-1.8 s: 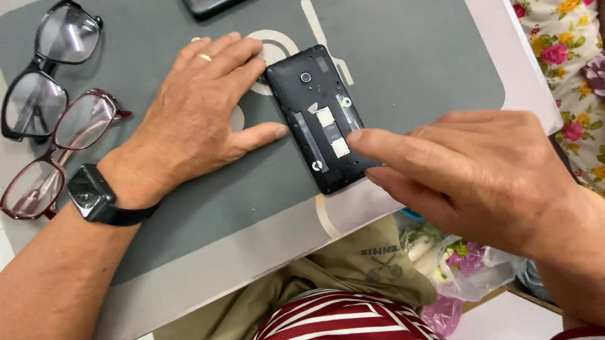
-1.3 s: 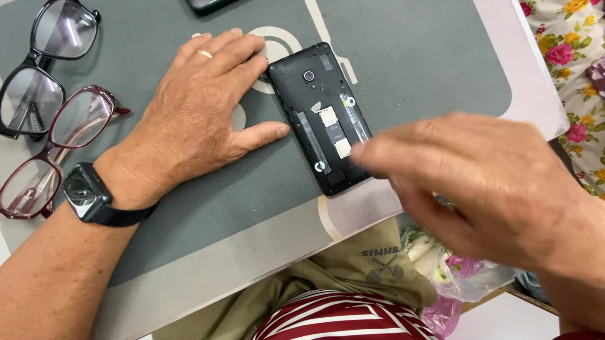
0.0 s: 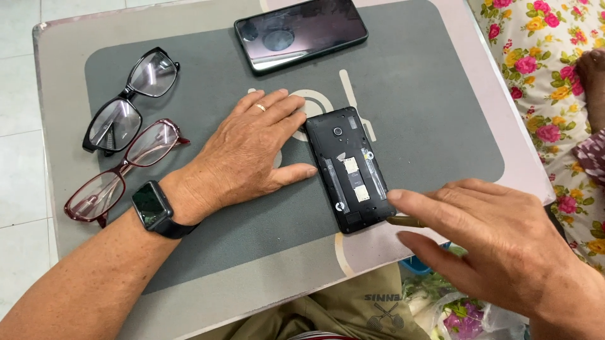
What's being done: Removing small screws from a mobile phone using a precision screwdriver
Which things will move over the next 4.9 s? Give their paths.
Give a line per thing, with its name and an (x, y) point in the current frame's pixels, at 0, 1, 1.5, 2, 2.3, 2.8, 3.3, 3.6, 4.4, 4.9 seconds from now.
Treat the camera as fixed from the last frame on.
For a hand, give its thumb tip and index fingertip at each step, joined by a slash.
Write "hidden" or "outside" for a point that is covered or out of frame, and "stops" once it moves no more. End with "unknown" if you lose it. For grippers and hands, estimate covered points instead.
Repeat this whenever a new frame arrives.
gold precision screwdriver: (408, 221) (452, 93) (372, 91) (369, 92) (369, 86) (371, 84) (368, 78) (370, 81) (377, 82) (375, 82)
left hand: (313, 174)/(304, 119) (316, 176)/(314, 119) (316, 178)/(316, 123) stops
right hand: (402, 235)/(395, 192) (490, 54)/outside (386, 53)/(367, 42) (376, 58)/(361, 48) (370, 70)/(350, 42) (350, 69)/(349, 63) (354, 78)/(331, 58) (353, 91)/(332, 65) (353, 76)/(348, 47) (371, 70)/(344, 53)

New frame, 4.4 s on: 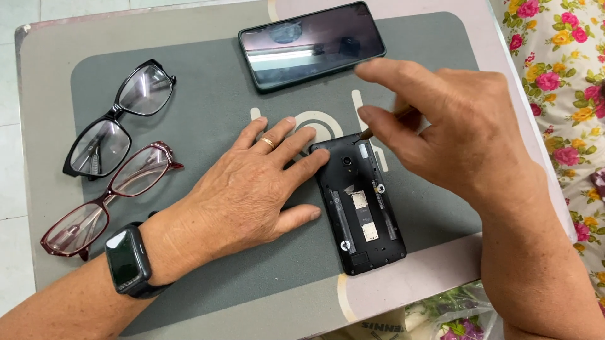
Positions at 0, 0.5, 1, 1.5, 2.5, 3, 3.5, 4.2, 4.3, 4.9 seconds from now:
gold precision screwdriver: (397, 115) (395, 117) (392, 117) (397, 114) (408, 104) (384, 76) (384, 78) (424, 63) (423, 64) (416, 61)
tiny black screw: (354, 144) (354, 143) (354, 143) (353, 143) (359, 136) (335, 106) (342, 102) (332, 105) stops
left hand: (317, 214)/(323, 154) (318, 213)/(323, 154) (317, 213)/(324, 154) (317, 214)/(324, 155) (316, 213)/(325, 154) (319, 182)/(318, 137) (340, 112)/(332, 108) (305, 111)/(286, 134) (295, 135)/(291, 150) (289, 158)/(285, 154)
right hand: (369, 104)/(366, 75) (391, 101)/(362, 82) (387, 114)/(353, 77) (368, 112)/(366, 63) (401, 100)/(381, 50) (386, 63)/(394, 17) (385, 65)/(390, 26) (420, 62)/(424, 6) (423, 67)/(421, 10) (424, 52)/(429, 54)

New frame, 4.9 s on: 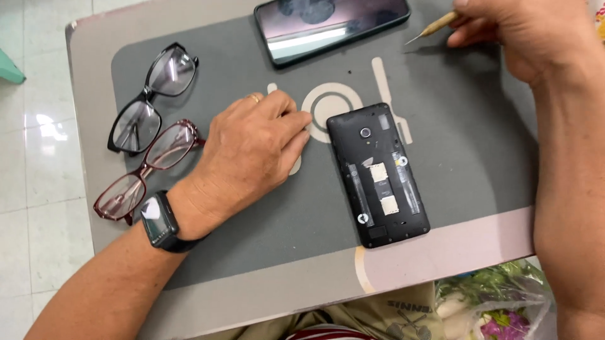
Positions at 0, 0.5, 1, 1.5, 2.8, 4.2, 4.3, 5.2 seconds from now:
gold precision screwdriver: (448, 18) (442, 22) (448, 19) (454, 15) (426, 73) (422, 70) (426, 70) (418, 75)
left hand: (305, 129)/(300, 125) (302, 136)/(291, 136) (300, 142)/(291, 139) (329, 170)/(344, 136) (331, 216)/(363, 163) (333, 218)/(364, 164) stops
right hand: (456, 6)/(464, 8) (453, 7)/(455, 14) outside/(469, 11) outside (417, 45)/(409, 18) (414, 76)/(384, 29) (407, 67)/(395, 27) (389, 71)/(378, 36)

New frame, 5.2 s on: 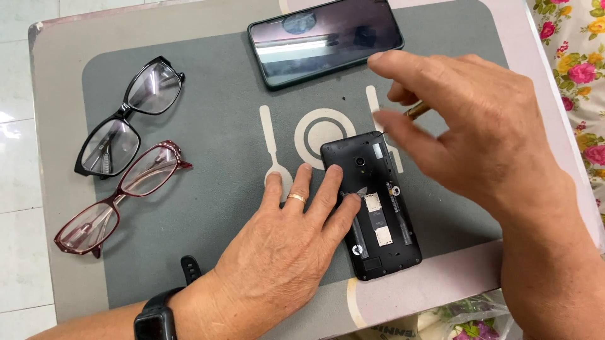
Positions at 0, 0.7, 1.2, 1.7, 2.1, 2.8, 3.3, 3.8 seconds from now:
gold precision screwdriver: (416, 111) (414, 116) (394, 120) (399, 105) (405, 106) (417, 109) (415, 107) (407, 116)
left hand: (325, 248)/(356, 194) (354, 256)/(379, 242) outside/(405, 329) (358, 247)/(370, 238) (335, 230)/(356, 214) (351, 221)/(343, 215) (351, 222)/(343, 218) (360, 231)/(359, 210)
right hand: (385, 104)/(378, 71) (405, 111)/(377, 76) (412, 103)/(389, 48) (399, 101)/(369, 84) (400, 94)/(377, 93) (410, 91)/(391, 73) (403, 95)/(387, 68) (408, 111)/(366, 92)

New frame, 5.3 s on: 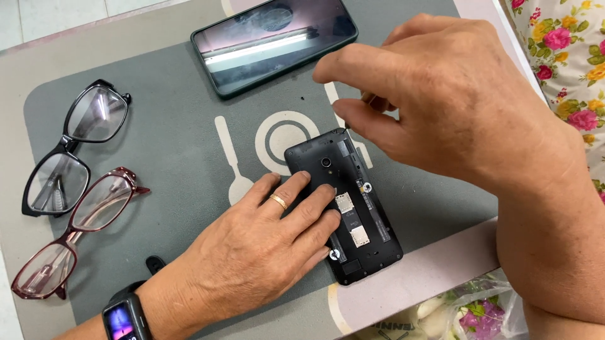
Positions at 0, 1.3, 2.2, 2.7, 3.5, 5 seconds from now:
gold precision screwdriver: (367, 99) (369, 97) (347, 55) (350, 57) (373, 96) (378, 89)
tiny black screw: (302, 97) (302, 97) (302, 97) (304, 100) (334, 144) (339, 135)
left hand: (331, 246)/(332, 213) (332, 245)/(331, 214) (321, 235)/(316, 221) (322, 237)/(317, 221) (321, 236)/(315, 222) (321, 240)/(321, 221)
right hand: (345, 89)/(335, 77) (354, 109)/(329, 78) (338, 50)/(336, 8) (345, 46)/(344, 5) (370, 86)/(359, 54) (369, 80)/(362, 46)

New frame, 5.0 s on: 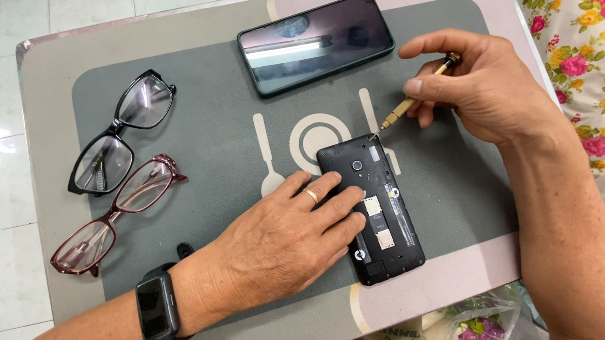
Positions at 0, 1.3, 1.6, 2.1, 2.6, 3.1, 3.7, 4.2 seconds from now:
gold precision screwdriver: (413, 97) (409, 93) (410, 78) (412, 77) (399, 94) (374, 109) (374, 100) (359, 104)
tiny black screw: (370, 139) (361, 134) (357, 112) (362, 108) (352, 128) (326, 145) (305, 135) (305, 135)
left hand: (352, 236)/(353, 218) (350, 239)/(353, 218) (342, 224)/(350, 200) (333, 217)/(341, 193) (333, 192)/(338, 160) (323, 149)/(327, 145) (279, 128)/(286, 121) (271, 136)/(269, 146)
right hand: (406, 89)/(401, 56) (403, 78)/(401, 47) (403, 59)/(406, 38) (412, 60)/(414, 27) (403, 83)/(397, 49) (372, 99)/(368, 64) (372, 85)/(371, 52) (358, 92)/(355, 61)

